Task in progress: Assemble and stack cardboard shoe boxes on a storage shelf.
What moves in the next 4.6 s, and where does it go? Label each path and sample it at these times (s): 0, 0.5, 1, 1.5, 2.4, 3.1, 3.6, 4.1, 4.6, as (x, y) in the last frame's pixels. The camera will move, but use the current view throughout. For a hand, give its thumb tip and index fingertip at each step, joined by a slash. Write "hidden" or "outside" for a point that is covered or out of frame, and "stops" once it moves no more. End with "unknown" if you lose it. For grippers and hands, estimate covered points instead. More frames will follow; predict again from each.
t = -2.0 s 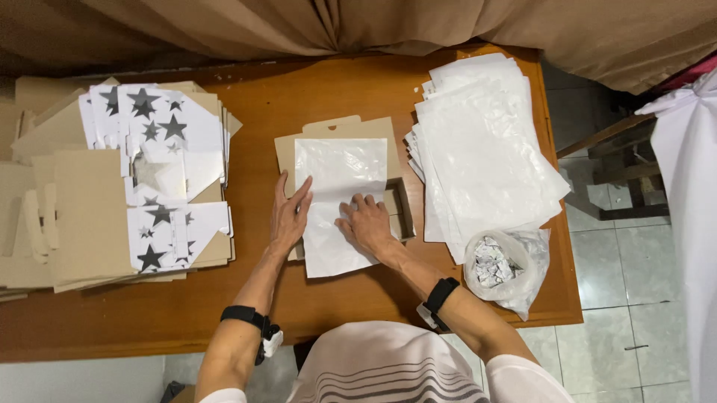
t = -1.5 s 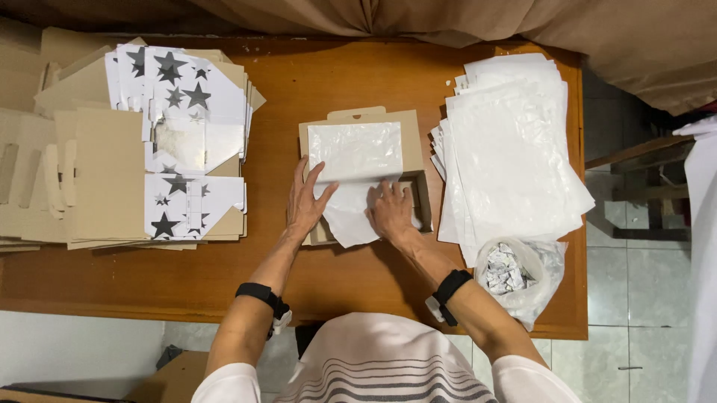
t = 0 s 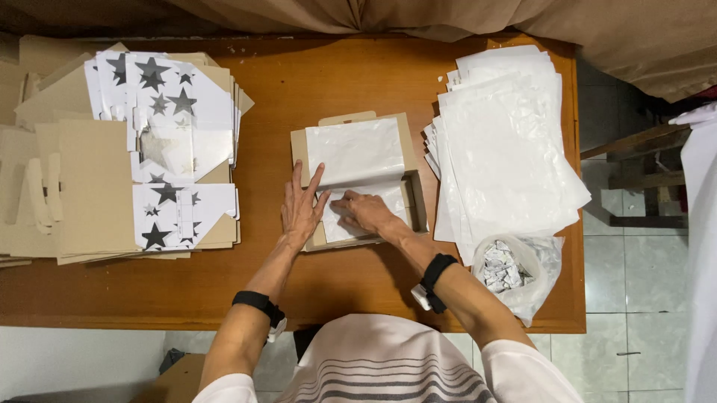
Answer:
star-patterned shoe box: (361, 199) (358, 200) (359, 203) (363, 212) (366, 213) (361, 211) (361, 211) (356, 212) (364, 210)
white tissue paper sheet: (358, 179) (357, 180) (360, 181) (366, 193) (364, 220) (357, 217) stops
small silica gel packet: hidden hidden (498, 243) (374, 231) hidden hidden hidden hidden hidden
left hand: (330, 194)/(323, 165) (322, 194)/(316, 160) (322, 196)/(305, 159) (328, 185)/(321, 177) (317, 215)/(326, 218) (350, 225)/(352, 220) (357, 233)/(351, 225) (321, 210)/(324, 197) (309, 215)/(308, 200)
right hand: (345, 225)/(332, 204) (436, 199)/(434, 194) (496, 245)/(498, 241) (419, 213)/(425, 201) (419, 211)/(403, 208) (372, 227)/(372, 222) (373, 233)/(371, 222) (395, 209)/(391, 197) (422, 212)/(421, 193)

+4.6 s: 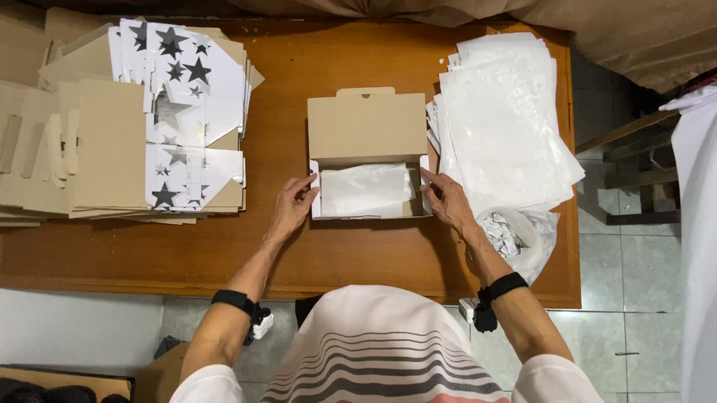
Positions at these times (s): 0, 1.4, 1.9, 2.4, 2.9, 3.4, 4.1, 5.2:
star-patterned shoe box: (369, 185) (367, 181) (370, 182) (362, 185) (370, 177) (373, 175) (366, 175) (355, 150)
left hand: (316, 189)/(315, 176) (320, 210)/(301, 173) (321, 218)/(306, 173) (346, 225)/(347, 193) (346, 220)/(346, 190) (346, 218)/(350, 191) (350, 214)/(356, 187) (327, 187)/(338, 169)
right hand: (424, 185)/(423, 168) (426, 163)/(423, 141) (433, 164)/(422, 162) (382, 225)/(382, 195) (384, 216)/(382, 187) (386, 214)/(376, 193) (379, 218)/(368, 210) (393, 210)/(370, 181)

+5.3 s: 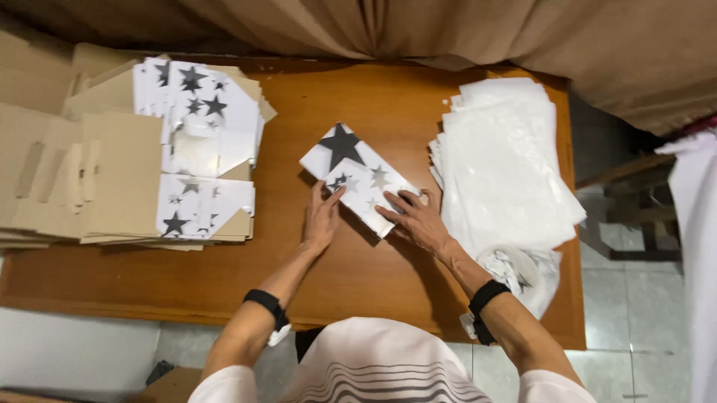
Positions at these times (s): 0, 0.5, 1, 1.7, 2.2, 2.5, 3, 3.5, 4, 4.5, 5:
star-patterned shoe box: (358, 180) (395, 70) (419, 46) (444, 75) stops
star-patterned shoe box: (186, 157) (186, 157) (186, 157) (253, 145) (304, 150) (348, 168) (402, 203) (398, 214) (402, 212) (408, 207) (407, 206)
left hand: (337, 204)/(347, 190) (284, 168)/(261, 145) (252, 173)/(198, 154) (255, 171)/(242, 161) (281, 164)/(275, 142) (295, 165)/(300, 143) (319, 174)/(318, 171) (360, 197)/(359, 196) (345, 175)/(344, 171) (348, 183)/(349, 166) (371, 207)/(370, 183)
right hand: (395, 233)/(376, 209) (391, 157)/(389, 130) (413, 130)/(415, 103) (389, 175)/(386, 152) (376, 201)/(370, 170) (403, 209)/(383, 188) (405, 227)/(412, 222) (400, 232)/(400, 223) (391, 216)/(406, 211) (394, 220)/(404, 183) (411, 234)/(410, 212)

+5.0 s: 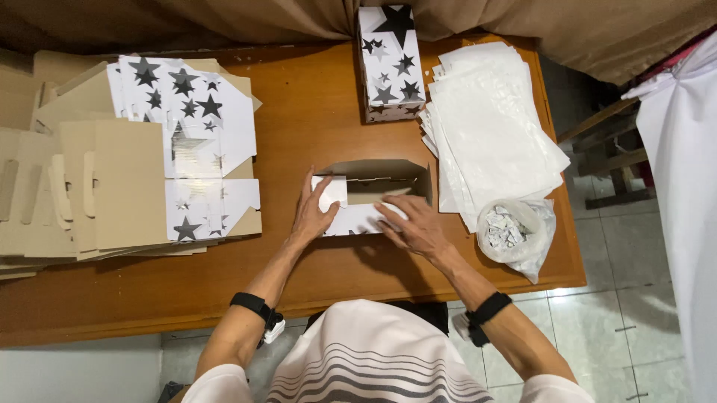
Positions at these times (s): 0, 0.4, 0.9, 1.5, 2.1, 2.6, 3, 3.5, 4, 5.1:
star-patterned shoe box: (371, 199) (370, 199) (373, 199) (372, 205) (372, 206) (371, 204) (360, 203) (355, 202) (358, 195) (359, 194)
left hand: (338, 204)/(333, 180) (341, 202)/(331, 174) (347, 204)/(333, 175) (331, 195)/(324, 174) (346, 203)/(331, 179) (304, 181)/(309, 186) (277, 186)/(291, 198) (296, 202)/(290, 191) (307, 210)/(300, 197) (315, 225)/(307, 200)
right hand: (381, 226)/(376, 204) (425, 201)/(417, 188) (401, 201)/(416, 197) (415, 185)/(427, 162) (399, 196)/(422, 171) (437, 172)/(429, 205) (459, 170)/(425, 182) (405, 201)/(410, 190) (406, 203)/(412, 197) (407, 212)/(416, 180)

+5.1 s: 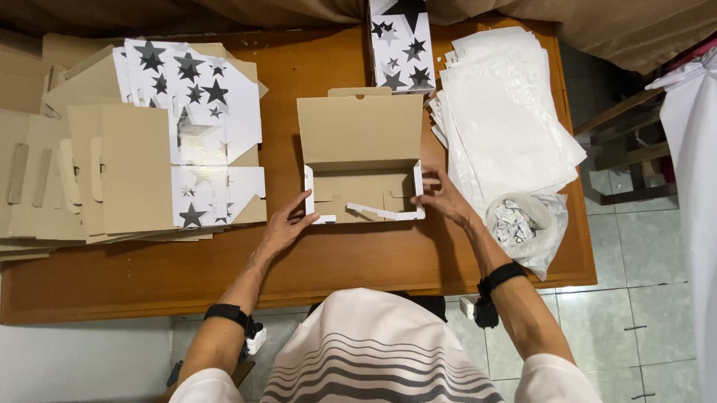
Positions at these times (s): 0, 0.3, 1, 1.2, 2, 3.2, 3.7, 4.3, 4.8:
star-patterned shoe box: (363, 186) (364, 185) (362, 190) (364, 189) (365, 188) (360, 188) (364, 187) (373, 190) (381, 140)
left hand: (318, 216)/(310, 191) (317, 216)/(310, 189) (313, 221)/(299, 186) (305, 219)/(306, 193) (344, 226)/(346, 198) (353, 232)/(351, 195) (357, 223)/(356, 195) (347, 226)/(354, 202) (346, 179)/(338, 152)
right hand: (412, 205)/(421, 173) (422, 178)/(425, 138) (428, 173)/(413, 167) (393, 216)/(394, 192) (387, 222)/(386, 194) (374, 226)/(365, 220) (372, 223)/(371, 214) (388, 194)/(404, 161) (412, 175)/(412, 164)

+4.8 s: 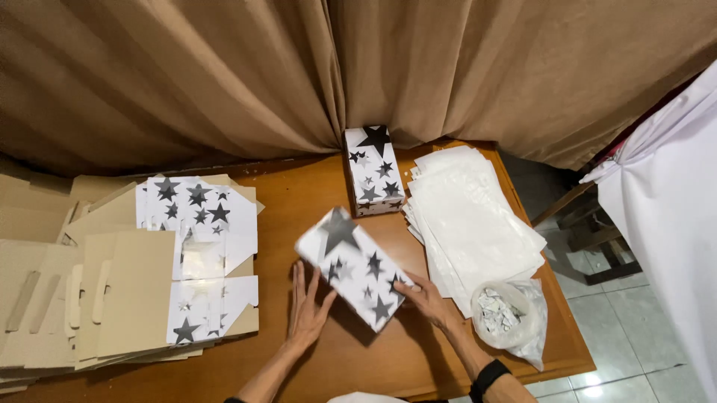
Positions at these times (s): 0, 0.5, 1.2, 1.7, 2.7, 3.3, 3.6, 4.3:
star-patterned shoe box: (355, 269) (391, 139) (385, 159) stops
star-patterned shoe box: (194, 266) (194, 266) (194, 266) (214, 253) (264, 248) (345, 258) (358, 287) (366, 301)
left hand: (334, 296)/(325, 270) (385, 191)/(367, 176) (246, 251)/(212, 235) (238, 282)/(193, 267) (261, 271)/(264, 260) (272, 265)/(289, 242) (291, 276)/(296, 271) (315, 286)/(306, 268)
right hand: (397, 286)/(398, 272) (419, 180)/(420, 180) (444, 206)/(440, 208) (395, 240)/(401, 234) (374, 269)/(370, 253) (389, 297)/(392, 286) (391, 311)/(392, 304) (377, 315)/(376, 302)

